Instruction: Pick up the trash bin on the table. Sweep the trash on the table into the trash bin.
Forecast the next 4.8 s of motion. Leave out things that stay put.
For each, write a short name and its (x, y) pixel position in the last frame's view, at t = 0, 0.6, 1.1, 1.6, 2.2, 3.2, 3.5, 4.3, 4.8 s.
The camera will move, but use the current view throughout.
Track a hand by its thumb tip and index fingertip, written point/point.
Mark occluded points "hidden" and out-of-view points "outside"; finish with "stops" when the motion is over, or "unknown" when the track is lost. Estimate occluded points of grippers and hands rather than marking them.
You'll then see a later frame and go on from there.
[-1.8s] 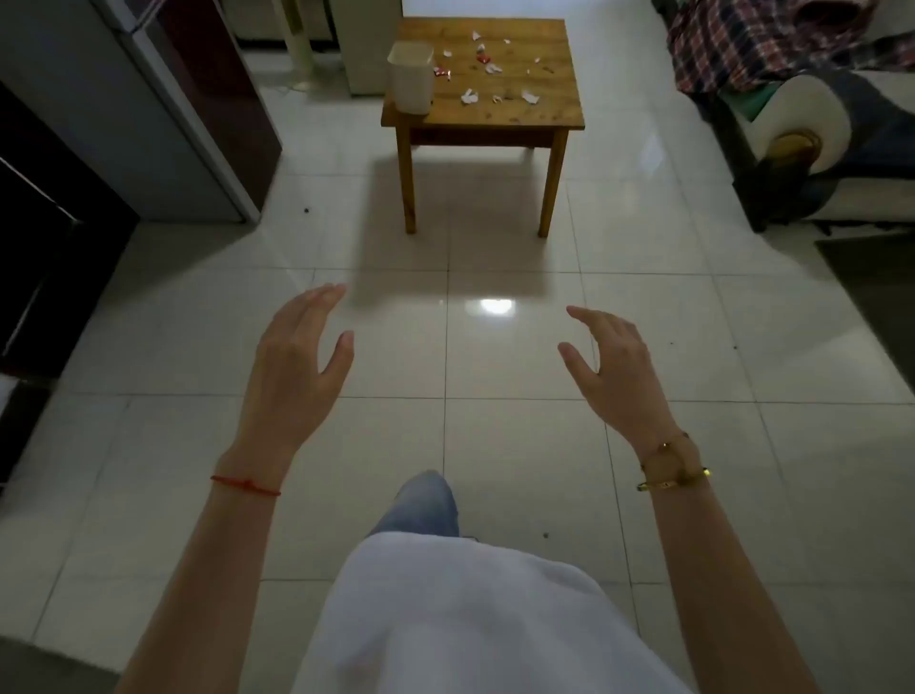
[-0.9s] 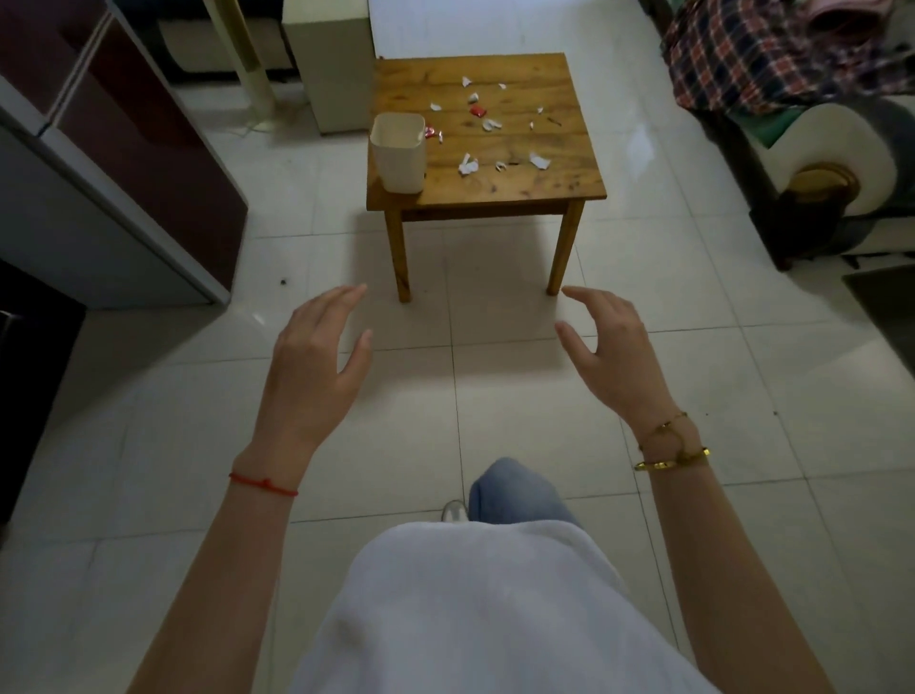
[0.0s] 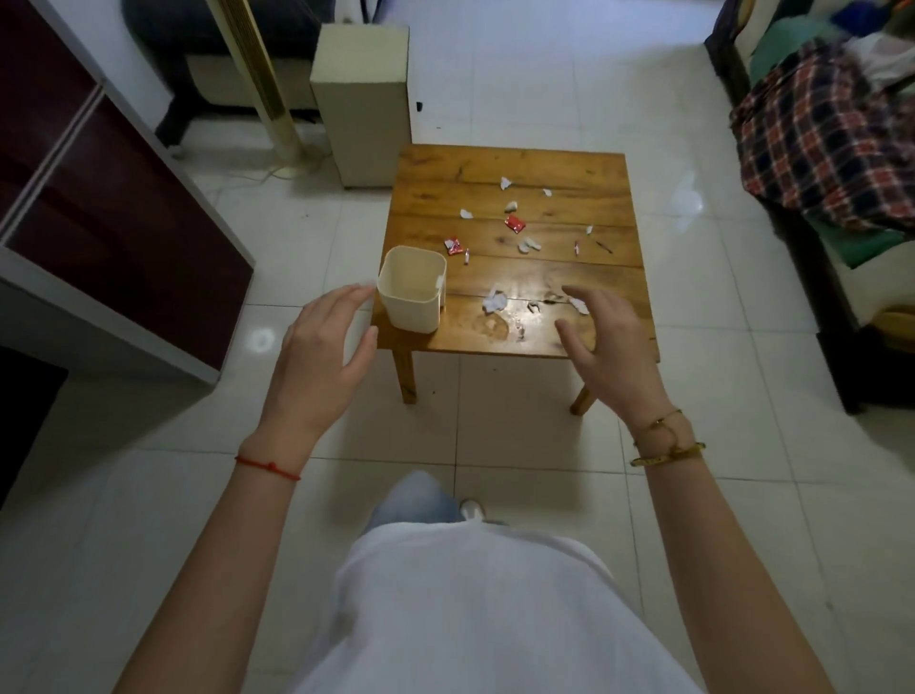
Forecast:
cream plastic trash bin: (413, 288) (413, 288) (413, 288) (415, 290) (459, 320) (517, 389) (513, 395) (499, 390) (499, 393)
large crumpled white tissue: (495, 302) (495, 302) (495, 302) (495, 302) (495, 302) (495, 302) (495, 302) (495, 302) (484, 333)
left hand: (371, 328)/(370, 286) (371, 243)/(363, 225) (386, 281)/(375, 273) (381, 285)/(385, 262) (425, 303)/(425, 287) (497, 388)/(490, 379) (494, 395)/(486, 385) (480, 390)/(469, 381) (479, 389)/(469, 380)
right hand: (563, 323)/(567, 292) (500, 235)/(505, 219) (487, 253)/(492, 240) (480, 266)/(486, 252) (520, 288)/(528, 271) (552, 310)/(550, 292) (528, 320)/(527, 300) (504, 327)/(499, 309) (494, 346)/(484, 327)

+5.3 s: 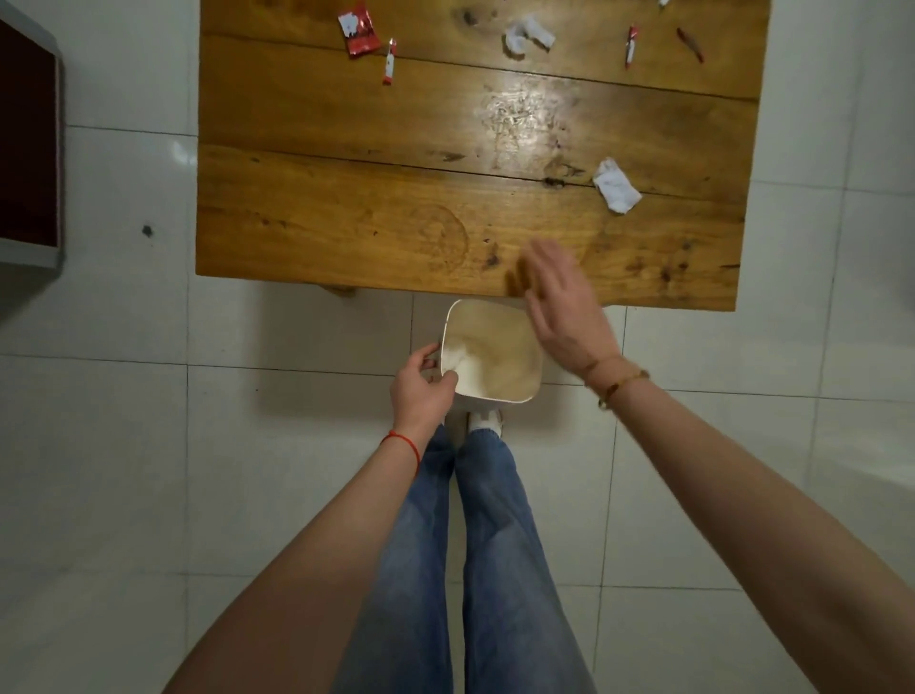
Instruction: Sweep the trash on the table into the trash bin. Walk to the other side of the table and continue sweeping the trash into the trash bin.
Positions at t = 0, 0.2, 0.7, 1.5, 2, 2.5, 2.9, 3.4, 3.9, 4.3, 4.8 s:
cream plastic trash bin: (492, 352) (510, 352) (525, 356) (596, 394) (801, 462) outside outside outside outside outside outside
flat white tissue piece: (616, 186) (608, 179) (538, 284) hidden hidden hidden hidden hidden hidden hidden hidden
left hand: (453, 370)/(437, 344) (471, 372)/(456, 344) (500, 370)/(482, 347) (540, 416)/(513, 367) (743, 457)/(708, 380) outside outside outside outside outside outside
right hand: (528, 291)/(528, 246) (599, 219)/(616, 172) (541, 331)/(535, 291) (711, 436)/(722, 378) outside outside outside outside outside outside outside

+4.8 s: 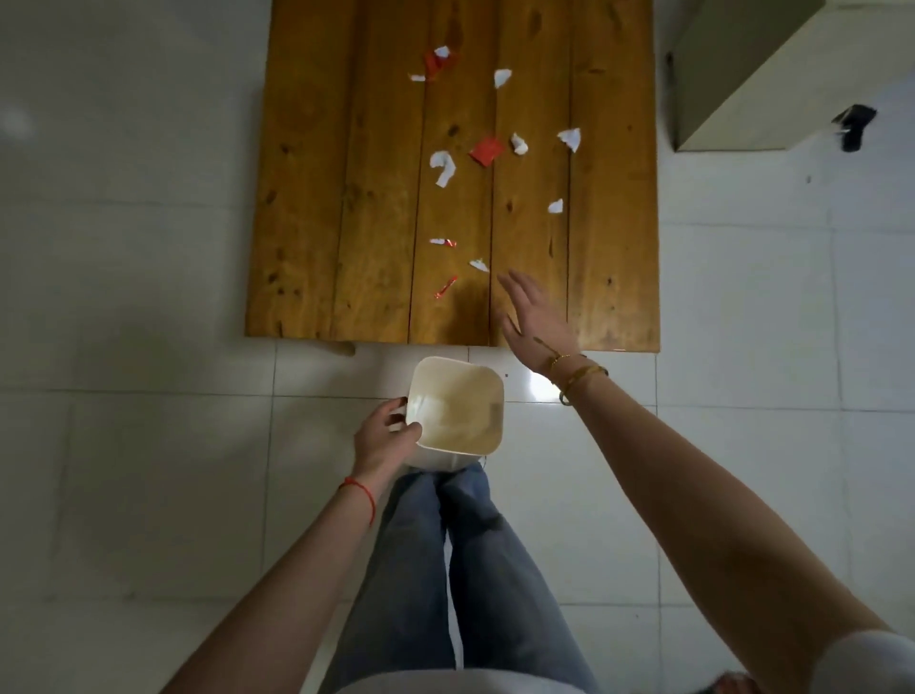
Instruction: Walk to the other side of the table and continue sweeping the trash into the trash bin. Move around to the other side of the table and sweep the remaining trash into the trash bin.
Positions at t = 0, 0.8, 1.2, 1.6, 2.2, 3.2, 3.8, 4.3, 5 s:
cream plastic trash bin: (455, 411) (447, 385) (435, 383) (446, 376) (431, 384) (482, 411) (709, 412) outside outside
red and white wrapper strip: (443, 242) (443, 242) (443, 242) (433, 240) hidden (473, 419) (669, 416) outside outside
thin red wrapper strip: (446, 288) (446, 288) (446, 288) (446, 288) (441, 386) (492, 414) (695, 416) outside outside
left hand: (415, 429)/(409, 399) (417, 404)/(410, 386) (418, 393)/(407, 376) (417, 388)/(406, 371) (410, 390)/(402, 376) (433, 422)/(423, 380) (660, 399)/(651, 351) outside outside
right hand: (498, 309)/(502, 274) (452, 333)/(446, 300) (455, 379)/(436, 349) (440, 268)/(438, 235) (447, 386)/(435, 357) (596, 449)/(606, 415) (838, 501)/(846, 467) outside outside

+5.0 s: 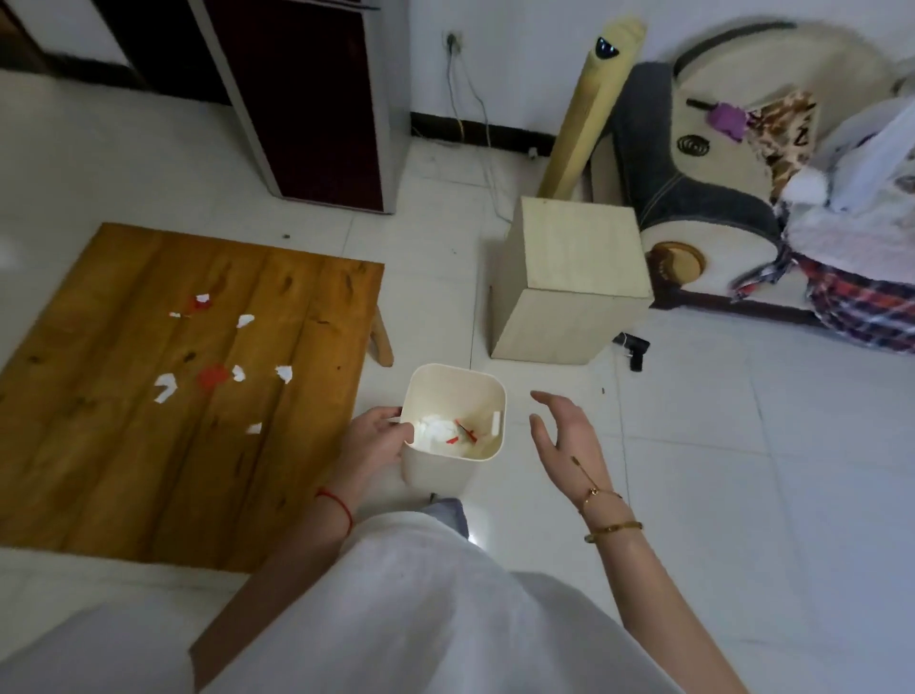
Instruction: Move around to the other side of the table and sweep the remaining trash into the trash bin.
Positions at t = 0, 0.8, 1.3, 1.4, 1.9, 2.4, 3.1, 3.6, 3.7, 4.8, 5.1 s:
cream plastic trash bin: (452, 422) (406, 332) (407, 357) (401, 361) (386, 386) (379, 391) (377, 397) (381, 398) (381, 396) (378, 378) (379, 380)
red and white wrapper strip: (452, 441) (414, 333) (414, 356) (406, 362) (383, 388) (377, 388) (374, 398) hidden hidden hidden hidden
thin red wrapper strip: (466, 431) (413, 321) (409, 346) (401, 353) (379, 381) (373, 382) (370, 392) hidden hidden hidden hidden
triangular white tissue scrap: (284, 373) (284, 373) (284, 373) (284, 373) (280, 370) (333, 383) hidden hidden hidden hidden hidden
small white paper scrap: (254, 428) (254, 428) (254, 428) (254, 428) (254, 428) (254, 428) (248, 426) (340, 414) hidden hidden hidden
small white tissue wad: (239, 373) (239, 373) (239, 373) (239, 373) (239, 373) (239, 373) (239, 373) (239, 373) (239, 373) (241, 390) (305, 396)
left hand: (408, 437)/(406, 412) (398, 363)/(380, 362) (414, 379)/(394, 391) (410, 383)/(391, 395) (390, 406)/(375, 418) (389, 409)/(375, 420) (384, 419)/(370, 429) (383, 415)/(369, 426) (383, 412)/(369, 425) (377, 395)/(366, 407) (381, 399)/(368, 412)
right hand: (536, 418)/(534, 395) (430, 260)/(413, 253) (362, 295)/(343, 295) (345, 306)/(324, 308) (303, 359)/(275, 363) (357, 370)/(336, 381) (275, 410)/(245, 416) (360, 396)/(343, 408) (379, 390)/(364, 402) (260, 377)/(230, 379) (322, 378)/(296, 387)

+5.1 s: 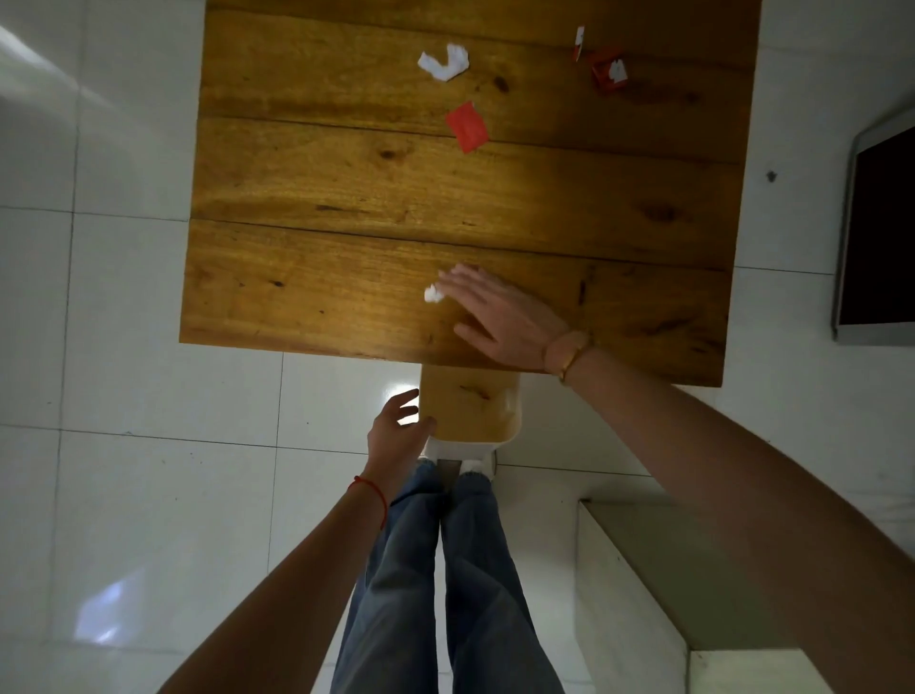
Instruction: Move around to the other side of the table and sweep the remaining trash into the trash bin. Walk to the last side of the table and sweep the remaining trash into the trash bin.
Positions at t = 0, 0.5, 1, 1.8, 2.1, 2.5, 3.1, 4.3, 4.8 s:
cream plastic trash bin: (470, 409) (456, 446) (492, 523) outside outside outside outside outside (835, 67)
left hand: (434, 419)/(419, 394) (418, 473)/(406, 438) (421, 545)/(403, 467) outside outside outside outside outside (866, 94)/(814, 125)
right hand: (456, 322)/(441, 279) (475, 455)/(467, 413) (625, 588)/(624, 520) outside outside outside outside outside (662, 20)/(609, 24)

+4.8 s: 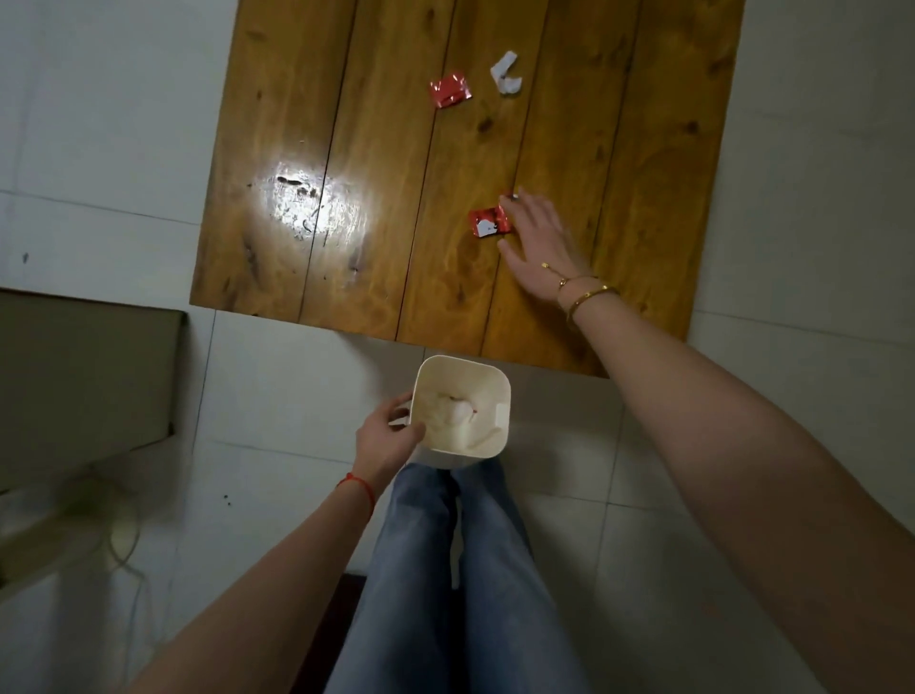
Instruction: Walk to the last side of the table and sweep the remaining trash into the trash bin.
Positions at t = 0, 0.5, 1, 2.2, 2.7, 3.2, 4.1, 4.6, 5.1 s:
cream plastic trash bin: (460, 411) (460, 393) (449, 394) (473, 382) (467, 386) (459, 384) (457, 377) (444, 385) (438, 422)
square red wrapper: (449, 90) (449, 90) (449, 90) (449, 90) (449, 90) (449, 90) (434, 184) (433, 354) (437, 434)
curved white tissue strip: (505, 73) (505, 73) (505, 73) (500, 77) (452, 286) hidden hidden hidden hidden
red wrapper with white patch: (489, 222) (465, 267) (452, 410) (467, 386) (463, 392) (450, 390) (447, 388) (446, 398) hidden
red and white wrapper strip: (512, 197) (488, 236) hidden hidden hidden hidden hidden hidden hidden
left hand: (425, 426)/(416, 399) (427, 407)/(416, 381) (428, 402)/(415, 376) (444, 371)/(427, 359) (439, 379)/(424, 360) (426, 377)/(412, 356) (429, 369)/(412, 356) (423, 390)/(409, 370) (403, 442)/(389, 417)
right hand: (503, 239)/(506, 196) (472, 282)/(469, 244) (460, 395)/(447, 358) (486, 126)/(493, 89) (464, 336)/(454, 298) (459, 279)/(452, 246) (440, 221)/(435, 184) (446, 393)/(434, 357) (476, 407)/(473, 364)

